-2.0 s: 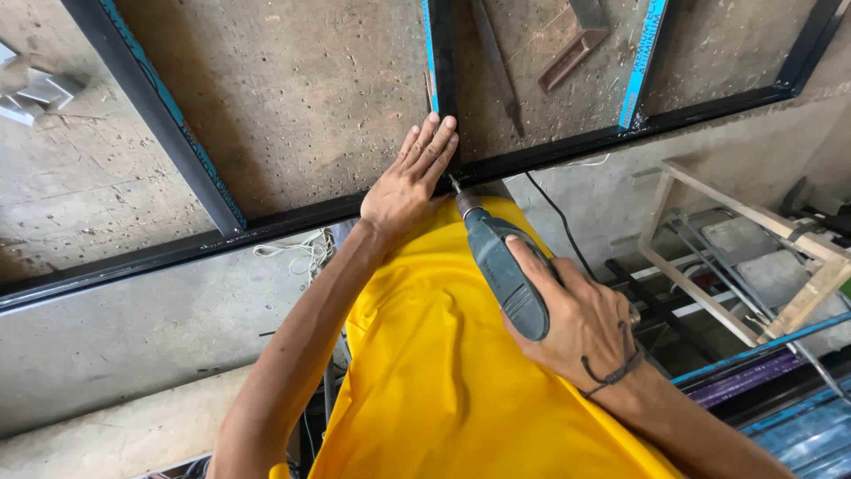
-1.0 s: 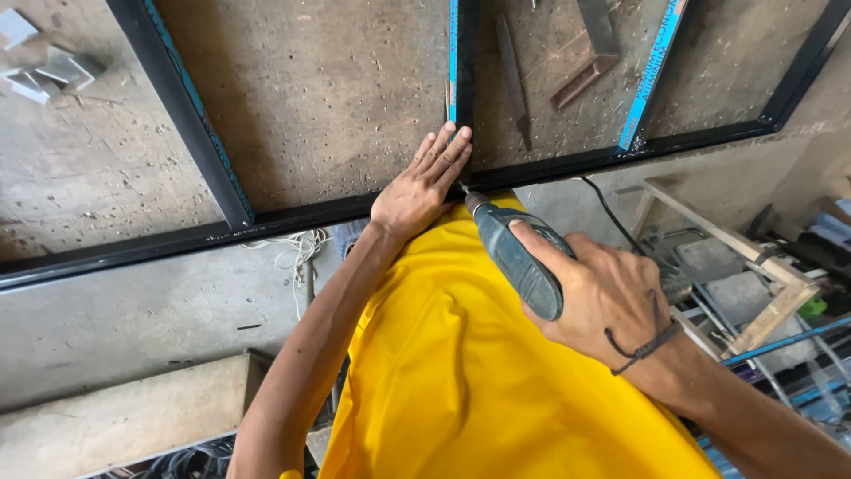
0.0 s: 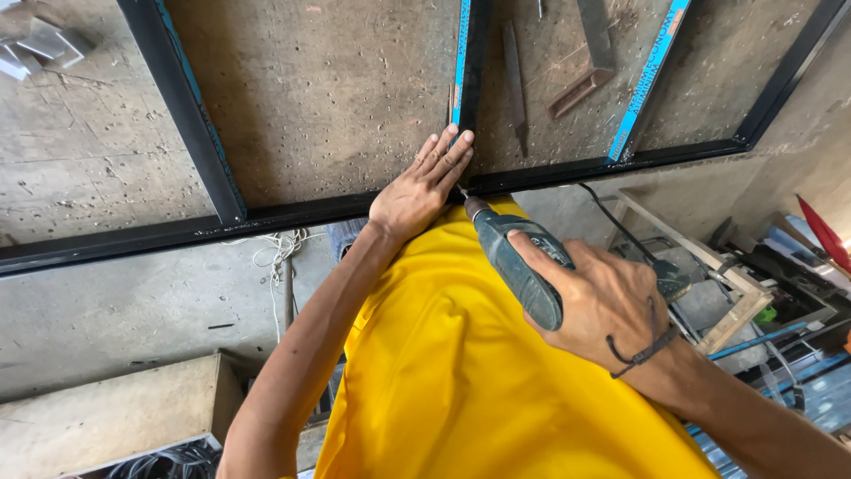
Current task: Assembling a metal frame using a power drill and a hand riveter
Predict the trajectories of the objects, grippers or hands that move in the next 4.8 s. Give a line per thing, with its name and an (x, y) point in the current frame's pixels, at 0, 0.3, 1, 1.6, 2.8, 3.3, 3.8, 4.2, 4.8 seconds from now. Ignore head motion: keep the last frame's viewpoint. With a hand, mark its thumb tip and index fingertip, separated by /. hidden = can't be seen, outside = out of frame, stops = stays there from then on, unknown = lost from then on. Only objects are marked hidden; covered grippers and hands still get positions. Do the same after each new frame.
gray-blue power drill: (516, 261) (516, 261) (517, 262) (518, 260) (676, 175) outside outside outside outside
left hand: (445, 177)/(472, 150) (446, 177)/(473, 149) (444, 176)/(473, 149) (443, 177)/(473, 149) (475, 83)/(470, 20) outside outside outside outside
right hand: (535, 312)/(513, 234) (532, 311)/(512, 235) (540, 306)/(510, 243) (539, 310)/(508, 243) (656, 233)/(721, 153) (684, 23)/outside outside outside outside

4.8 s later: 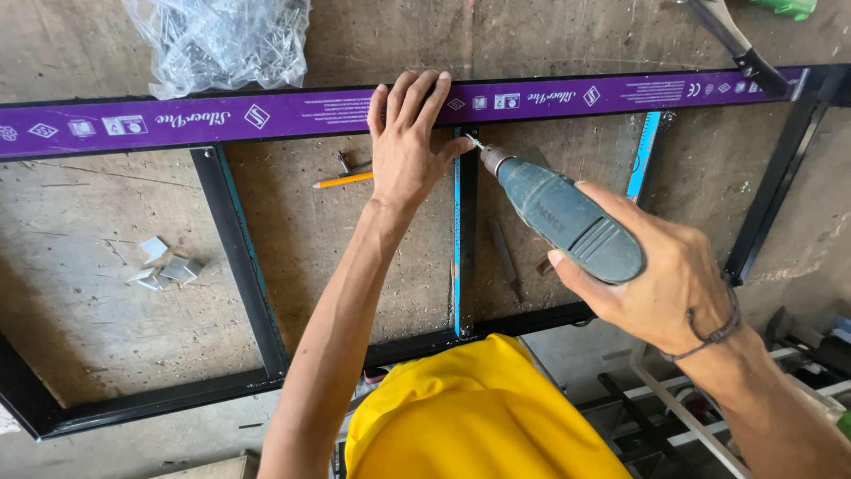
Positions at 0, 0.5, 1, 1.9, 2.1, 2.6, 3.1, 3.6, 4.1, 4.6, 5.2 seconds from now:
gray-blue power drill: (561, 214) (545, 204) (542, 194) (549, 183) (543, 193) (534, 208) (532, 209) (530, 200) (534, 199) (656, 288) (316, 298)
left hand: (477, 141)/(446, 77) (465, 173)/(445, 74) (465, 171)/(445, 75) (463, 172)/(443, 76) (464, 172)/(444, 76) (462, 170)/(443, 74) (462, 170)/(443, 75) (463, 170)/(443, 75) (465, 169)/(446, 75) (459, 162)/(442, 70) (235, 174)/(160, 77)
right hand: (559, 259)/(583, 183) (552, 245)/(555, 162) (549, 236)/(552, 153) (561, 225)/(554, 146) (554, 236)/(551, 150) (543, 247)/(540, 167) (543, 244)/(535, 168) (542, 228)/(529, 156) (549, 231)/(534, 160) (650, 332)/(653, 281) (328, 346)/(339, 269)

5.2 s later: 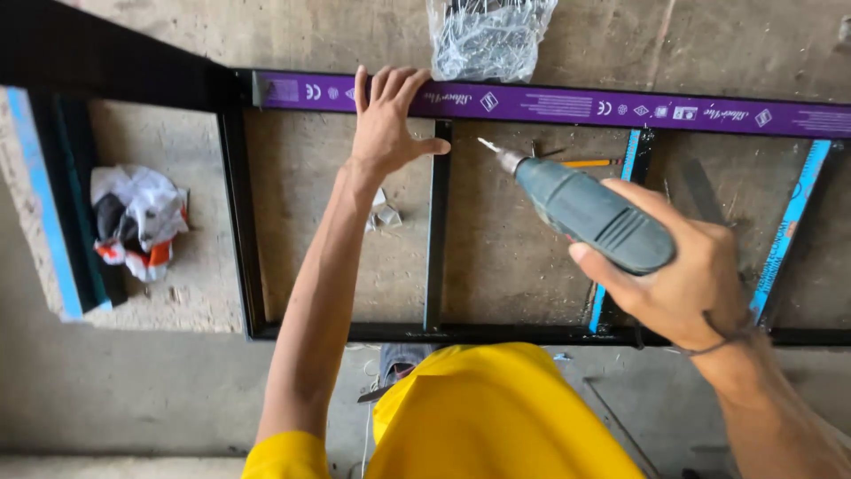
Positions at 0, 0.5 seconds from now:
gray-blue power drill: (585, 210) (494, 175)
right hand: (586, 250)/(613, 187) (489, 210)/(517, 151)

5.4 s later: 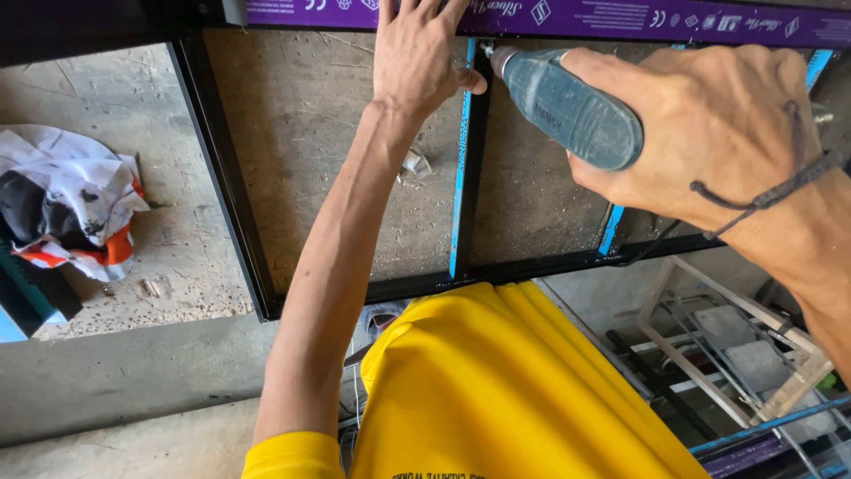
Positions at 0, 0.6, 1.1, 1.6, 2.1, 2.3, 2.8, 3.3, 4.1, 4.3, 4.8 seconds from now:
gray-blue power drill: (565, 104) (561, 108) (559, 107) (583, 124) (617, 346) (568, 371) (540, 380) (534, 377) (508, 372) stops
left hand: (484, 94)/outside (487, 90)/outside (486, 89)/outside (486, 84)/outside (477, 232)/(493, 187) (465, 295)/(480, 243) (470, 289)/(468, 250) (466, 285)/(465, 249) (454, 293)/(465, 249) stops
right hand: (586, 149)/(571, 60) (575, 179)/(564, 69) (576, 152)/(556, 76) (597, 175)/(595, 80) (616, 378)/(640, 323) (572, 401)/(585, 353) (533, 409)/(551, 362) (526, 406)/(543, 361) (501, 409)/(517, 347) stops

